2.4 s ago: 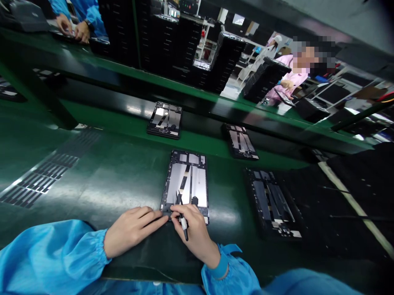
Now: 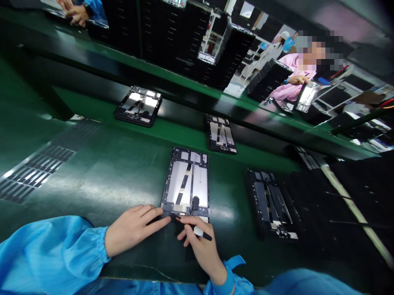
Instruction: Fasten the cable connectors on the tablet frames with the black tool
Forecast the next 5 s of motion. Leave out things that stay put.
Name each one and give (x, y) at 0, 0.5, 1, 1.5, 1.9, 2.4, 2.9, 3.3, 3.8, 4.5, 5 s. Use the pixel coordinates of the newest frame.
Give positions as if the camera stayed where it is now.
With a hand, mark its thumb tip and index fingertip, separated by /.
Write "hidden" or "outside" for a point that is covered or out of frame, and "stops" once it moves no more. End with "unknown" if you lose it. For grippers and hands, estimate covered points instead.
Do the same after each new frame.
black tweezer tool with white label: (196, 230) (205, 230) (191, 236) (214, 227) (200, 240) (198, 240) (190, 196) (185, 195) (185, 195) (199, 202) (199, 207)
left hand: (152, 219)/(168, 216) (150, 219)/(168, 217) (151, 221)/(165, 218) (161, 258)/(172, 255) (171, 264)/(179, 263) (171, 263)/(180, 263) (156, 223)/(165, 222) (155, 221)/(164, 218) (154, 221)/(164, 218) (152, 220)/(167, 218) (155, 221)/(167, 218)
right hand: (185, 223)/(178, 223) (194, 221)/(187, 222) (180, 232)/(174, 229) (200, 223)/(198, 226) (185, 243)/(189, 244) (186, 241)/(191, 246) (175, 200)/(182, 201) (168, 199)/(176, 201) (168, 199)/(177, 201) (187, 201)/(190, 204) (188, 206)/(190, 210)

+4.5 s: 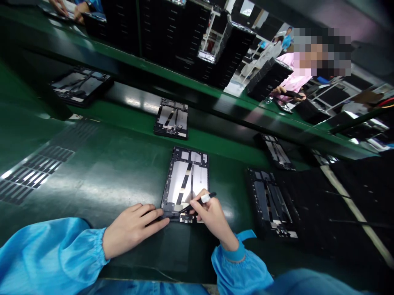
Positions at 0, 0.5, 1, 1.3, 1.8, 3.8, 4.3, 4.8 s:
black tweezer tool with white label: (199, 202) (199, 207) (201, 206) (201, 205) (202, 204) (219, 203) (221, 216) (189, 217)
open tablet frame with silver battery: (172, 118) (172, 118) (172, 118) (172, 118) (172, 118) (178, 182) (188, 185) (189, 184)
left hand: (152, 220)/(167, 218) (156, 221)/(168, 218) (151, 219)/(169, 217) (151, 219)/(170, 215) (155, 220)/(174, 217) (158, 180)/(153, 174) (163, 215)/(165, 195) (170, 215)/(168, 218)
right hand: (187, 200)/(191, 204) (189, 206)/(191, 210) (187, 204)/(192, 209) (187, 204)/(191, 209) (190, 201)/(194, 208) (212, 195)/(207, 184) (207, 222)/(209, 202) (178, 214)/(174, 207)

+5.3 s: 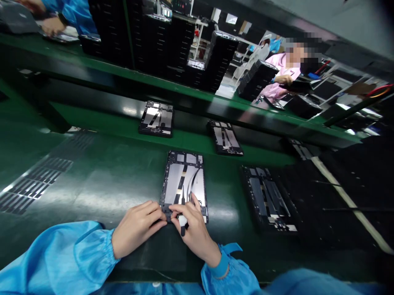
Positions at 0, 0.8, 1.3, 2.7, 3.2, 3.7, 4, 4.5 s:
black tweezer tool with white label: (183, 218) (184, 223) (194, 229) (203, 238) (198, 245) (207, 209) (184, 195) (183, 196)
left hand: (166, 219)/(162, 223) (151, 222)/(168, 218) (154, 223)/(167, 218) (167, 272)/(177, 268) (169, 272)/(178, 271) (162, 247)/(173, 243) (155, 224)/(162, 220) (154, 224)/(162, 221)
right hand: (175, 216)/(167, 210) (180, 217)/(170, 207) (181, 223)/(178, 223) (187, 240)/(189, 241) (181, 251)/(187, 253) (193, 213)/(197, 216) (167, 203)/(177, 202) (166, 203)/(176, 203)

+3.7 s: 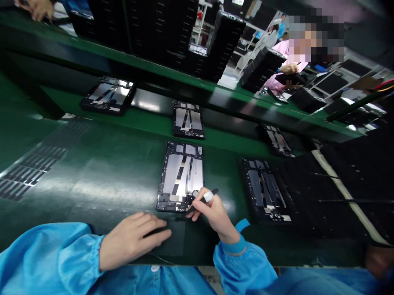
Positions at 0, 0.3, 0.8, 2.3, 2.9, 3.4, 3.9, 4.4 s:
black tweezer tool with white label: (205, 199) (183, 185) (181, 187) (193, 189) (195, 195) (194, 196) (197, 194) hidden
open tablet frame with silver battery: (182, 176) (182, 176) (182, 176) (182, 176) (182, 176) (182, 176) (182, 176) (190, 156)
left hand: (159, 234)/(171, 231) (153, 212)/(160, 209) (152, 212)/(160, 210) (147, 211)/(163, 209) (150, 210)/(163, 208) (148, 210)/(166, 207) (154, 208)/(171, 207) (178, 183)/(185, 174)
right hand: (190, 202)/(195, 205) (165, 192)/(175, 192) (164, 192)/(174, 193) (178, 191)/(184, 194) (183, 195)/(187, 199) (182, 195)/(186, 199) (184, 194)/(190, 199) unknown

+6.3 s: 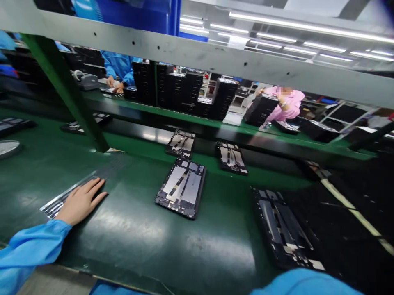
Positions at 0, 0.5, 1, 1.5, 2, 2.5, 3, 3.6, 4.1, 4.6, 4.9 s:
black tweezer tool with white label: hidden hidden (295, 294) (216, 225) (229, 246) (188, 236) (189, 235) (187, 235) (203, 249) (209, 252) (201, 252)
open tablet frame with silver battery: (182, 187) (182, 187) (182, 187) (189, 196) (193, 202) (190, 196) stops
clear sheet of black tape strips: (86, 187) (122, 211) (179, 250) stops

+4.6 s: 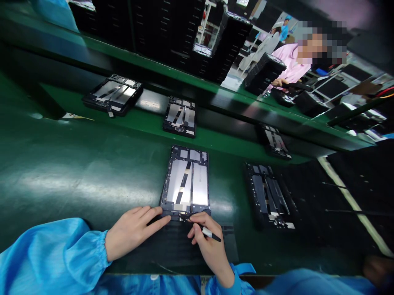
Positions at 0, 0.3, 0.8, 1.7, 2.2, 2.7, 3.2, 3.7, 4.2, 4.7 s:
black tweezer tool with white label: (204, 230) (197, 233) (200, 231) (180, 219) (177, 220) (195, 190) (188, 190) (188, 191) (192, 192) (200, 199)
left hand: (152, 220)/(168, 215) (149, 221)/(165, 218) (150, 223)/(159, 219) (152, 247)/(160, 240) (153, 247)/(161, 240) (155, 224)/(164, 221) (157, 215)/(165, 212) (157, 216)/(164, 212) (152, 215)/(166, 211) (154, 214)/(167, 211)
right hand: (193, 222)/(187, 224) (185, 227)/(179, 224) (182, 227)/(180, 224) (164, 224)/(167, 225) (161, 225)/(164, 229) (178, 193)/(186, 196) (172, 193)/(180, 196) (173, 193)/(180, 196) (179, 194)/(185, 196) (187, 199)/(191, 202)

